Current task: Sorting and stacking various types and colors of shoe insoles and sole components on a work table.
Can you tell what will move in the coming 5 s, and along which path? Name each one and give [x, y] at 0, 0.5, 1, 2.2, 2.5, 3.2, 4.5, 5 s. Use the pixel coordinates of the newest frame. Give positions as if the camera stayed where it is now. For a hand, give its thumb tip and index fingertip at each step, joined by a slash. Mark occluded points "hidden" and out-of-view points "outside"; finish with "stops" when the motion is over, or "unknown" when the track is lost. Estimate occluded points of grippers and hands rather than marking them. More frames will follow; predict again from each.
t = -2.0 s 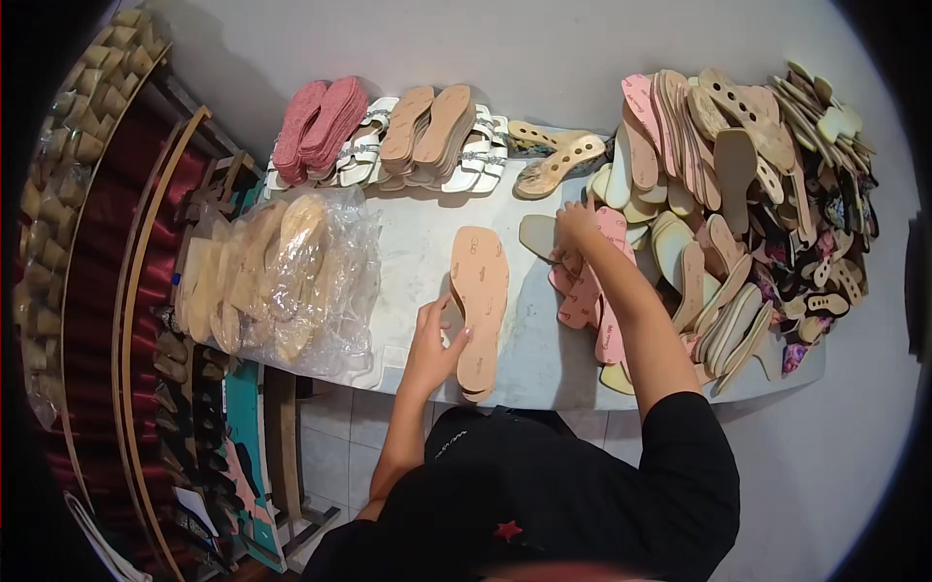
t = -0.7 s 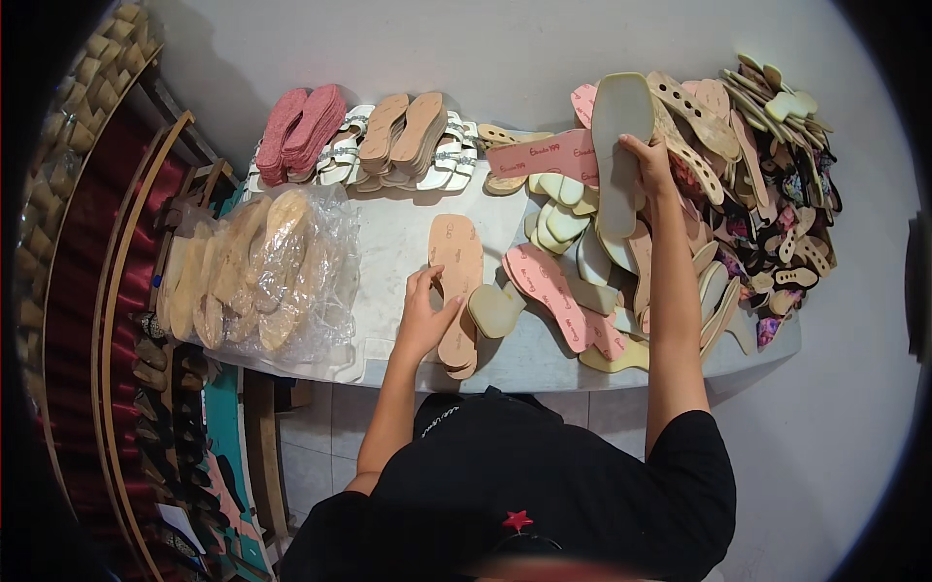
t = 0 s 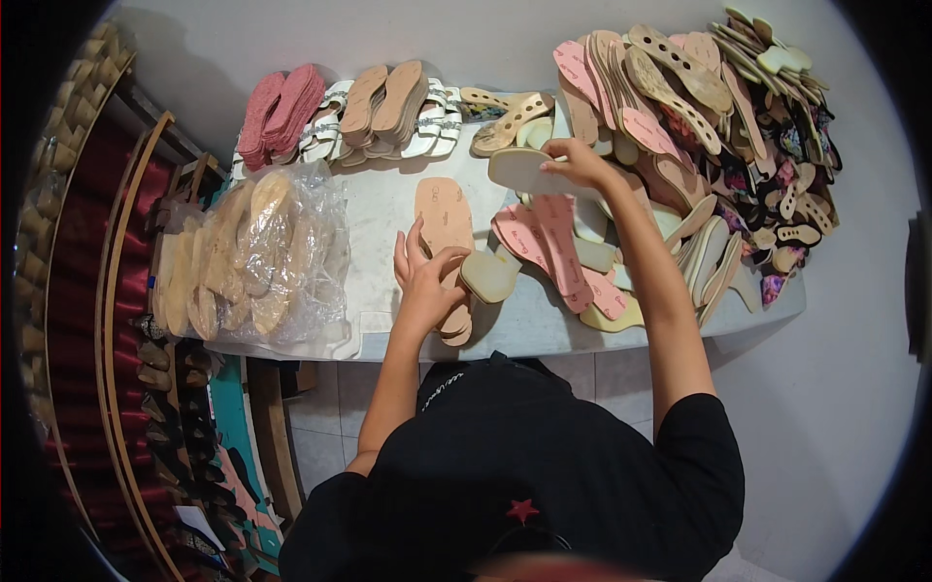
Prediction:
grey insole: [539, 173] [558, 222] [566, 215] [584, 221] [582, 221] [603, 238] [593, 247] [596, 241]
pink printed insole: [527, 242] [527, 242] [511, 238] [543, 266] [550, 275] [519, 273] [524, 271] [499, 275]
left hand: [463, 293]/[466, 256] [498, 280]/[505, 267] [481, 204]/[463, 192] [536, 236]/[553, 225] [533, 233]/[554, 221] [519, 241]/[513, 235] [549, 288]/[514, 266] [519, 295]/[480, 282]
right hand: [545, 168]/[544, 160] [539, 247]/[577, 217] [562, 259]/[581, 215] [571, 257]/[577, 218] [559, 261]/[578, 222] [569, 260]/[573, 232] [560, 266]/[573, 239] [564, 269]/[581, 243]

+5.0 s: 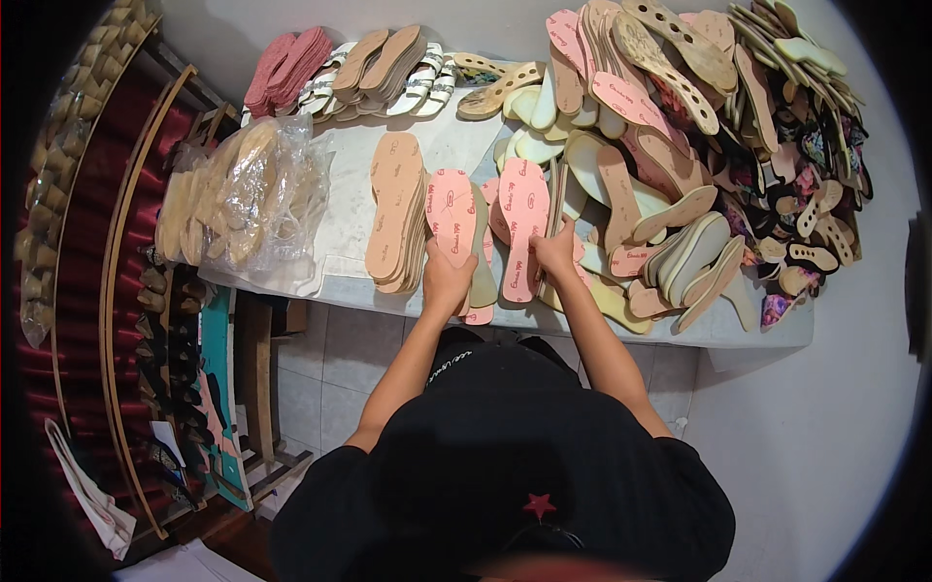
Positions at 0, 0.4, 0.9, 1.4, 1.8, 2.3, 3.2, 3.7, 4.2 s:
grey insole: [561, 211] [556, 204] [483, 228] stops
bunch of pink and grey insoles: [527, 227] [541, 218] [503, 216] [519, 221] stops
tan insole with yellow underside: [601, 298] [601, 298] [601, 298] [601, 298] [592, 302] [591, 277] [599, 244] stops
stack of pink insoles with grey backs: [687, 256] [687, 256] [687, 256] [687, 256] [687, 256] [687, 256] [687, 256] [697, 252] [712, 267]
left hand: [474, 257]/[439, 239] [483, 250]/[445, 231] [491, 249]/[465, 215] [535, 276]/[539, 250] [549, 308]/[563, 270] [557, 263]/[555, 247] [618, 301]/[614, 292] [671, 283]/[654, 248] [682, 288]/[689, 258]
right hand: [533, 239]/[558, 215] [537, 215]/[545, 208] [509, 255]/[527, 223] [561, 231]/[569, 202] [577, 313]/[592, 273] [585, 299]/[594, 278] [685, 272]/[712, 293] [686, 301]/[708, 303] [681, 304]/[700, 311]

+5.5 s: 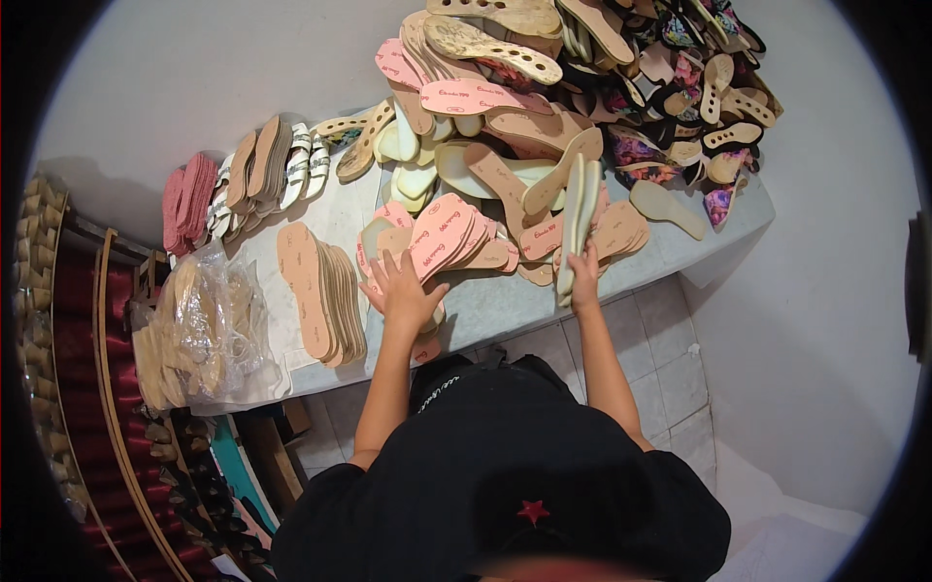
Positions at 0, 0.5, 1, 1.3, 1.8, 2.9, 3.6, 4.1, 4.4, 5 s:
small bunch of tan foam-backed insoles: [578, 226] [511, 235] [489, 227] [394, 235] [300, 275] [310, 212] [345, 241] [317, 264] [325, 278] [297, 286]
stack of pink insoles with grey backs: [441, 240] [426, 251] [426, 251] [426, 251] [426, 251] [426, 251] [426, 251] [426, 251] [426, 251] [404, 260]
left hand: [443, 288]/[409, 251] [489, 217]/[530, 215] [483, 229]/[518, 226] [410, 234]/[433, 217] [277, 261]/[291, 258] [367, 356]/[311, 308] [291, 278]/[304, 250] [298, 266]/[299, 246] [300, 261]/[301, 241] [256, 279]/[241, 265]
right hand: [565, 255]/[577, 234] [521, 271]/[539, 242] [494, 276]/[507, 234] [433, 276]/[429, 233] [327, 281]/[329, 249] [328, 200]/[320, 208] [372, 243]/[350, 243] [338, 259]/[330, 253] [340, 286]/[348, 272] [400, 259]/[410, 231]

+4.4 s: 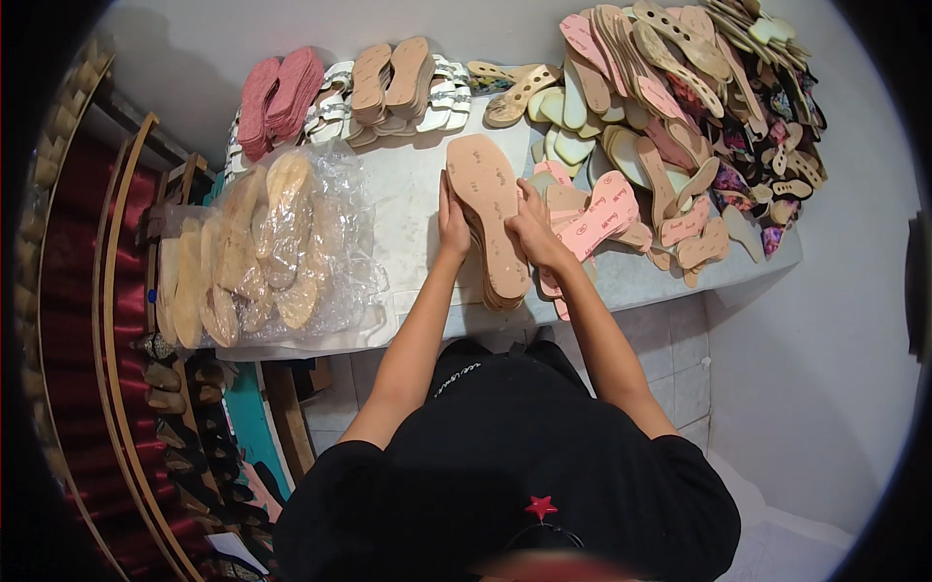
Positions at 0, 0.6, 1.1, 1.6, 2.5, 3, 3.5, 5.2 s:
bunch of tan printed insoles: [702, 244] [702, 244] [690, 244] [697, 264] [682, 251] [686, 239] [682, 226] [586, 214]
single tan insole: [696, 185] [696, 185] [696, 185] [686, 177] [649, 193] [663, 152] [588, 169] [411, 238]
tan foam-backed insole: [657, 178] [657, 178] [657, 178] [657, 178] [641, 172] [692, 166] [631, 150] hidden
left hand: [450, 190]/[446, 170] [467, 187]/[434, 165] [686, 221]/[682, 206] [676, 192]/[672, 175] [631, 173]/[647, 169] [650, 183]/[646, 149] [627, 224]/[589, 194] [424, 253]/[414, 250]
right hand: [505, 227]/[512, 215] [596, 215]/[609, 193] [689, 236]/[688, 250] [703, 262]/[695, 262] [698, 242]/[673, 238] [700, 231]/[678, 227] [682, 223]/[675, 221] [607, 200]/[587, 195]

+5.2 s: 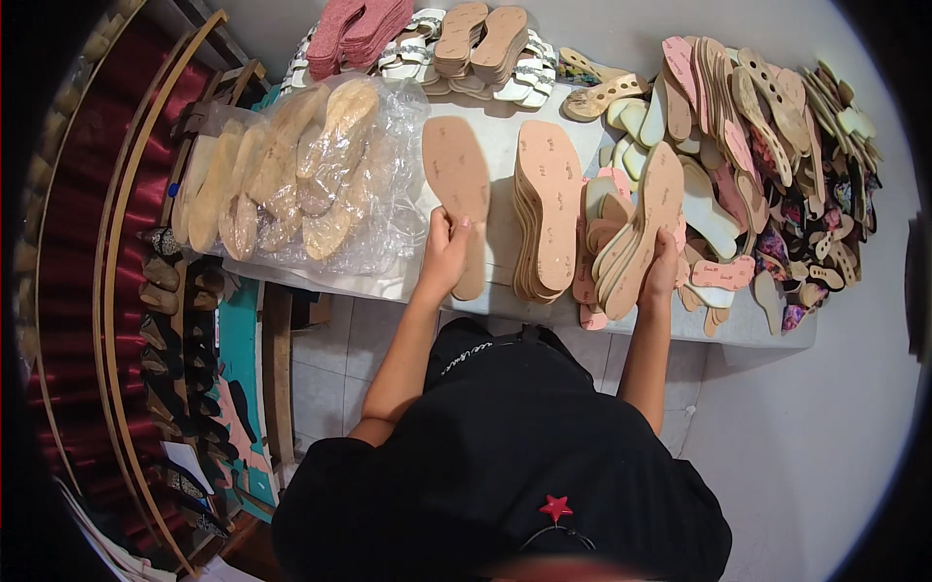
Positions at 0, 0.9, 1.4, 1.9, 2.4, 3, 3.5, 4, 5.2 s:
bunch of tan printed insoles: [639, 233] [503, 195] [515, 197] [513, 195] [538, 191] [598, 205] [653, 217] [644, 222] [645, 240]
single tan insole: [460, 201] [462, 220] [463, 230] stops
tan insoles with pale foam backs: [705, 211] [705, 211] [705, 211] [705, 211] [705, 211] [705, 211] [705, 211] [705, 211] [687, 197]
left hand: [470, 220]/[460, 214] [452, 189]/[506, 163] [514, 216]/[527, 184] [514, 215]/[524, 180] [530, 219]/[542, 184] [563, 216]/[584, 178] [661, 234]/[642, 200] [627, 196]/[588, 179] [617, 244]/[581, 206]
right hand: [663, 227]/[645, 214] [536, 208]/[542, 168] [520, 216]/[570, 156] [515, 227]/[566, 158] [543, 222]/[599, 163] [587, 259]/[648, 184] [653, 261]/[678, 182] [659, 243]/[662, 180] [687, 222]/[695, 211]

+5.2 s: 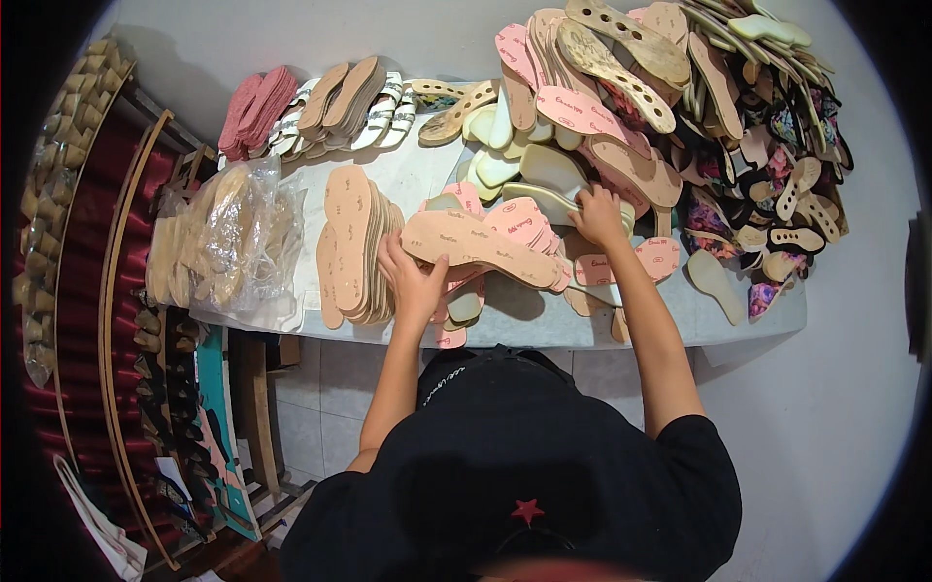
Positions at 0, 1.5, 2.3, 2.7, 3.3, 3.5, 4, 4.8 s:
bunch of tan printed insoles: [481, 247] [483, 255] [468, 245] [461, 245] [472, 284] [474, 271] [467, 261] [267, 191]
tan insoles with pale foam backs: [561, 189] [577, 189] [570, 223] [533, 218] [468, 247] [465, 260] [472, 252] [264, 180]
left hand: [445, 258]/[396, 230] [479, 281]/[486, 230] [484, 247]/[494, 238] [462, 274]/[463, 218] [457, 280]/[403, 253] [463, 267]/[407, 248] [473, 252]/[412, 227] [280, 203]/[296, 173]
right hand: [574, 216]/[582, 202] [597, 212]/[610, 204] [607, 244]/[556, 233] [562, 249]/[522, 225] [498, 248]/[488, 224] [484, 266]/[488, 233] [496, 260]/[497, 232] [284, 182]/[302, 167]

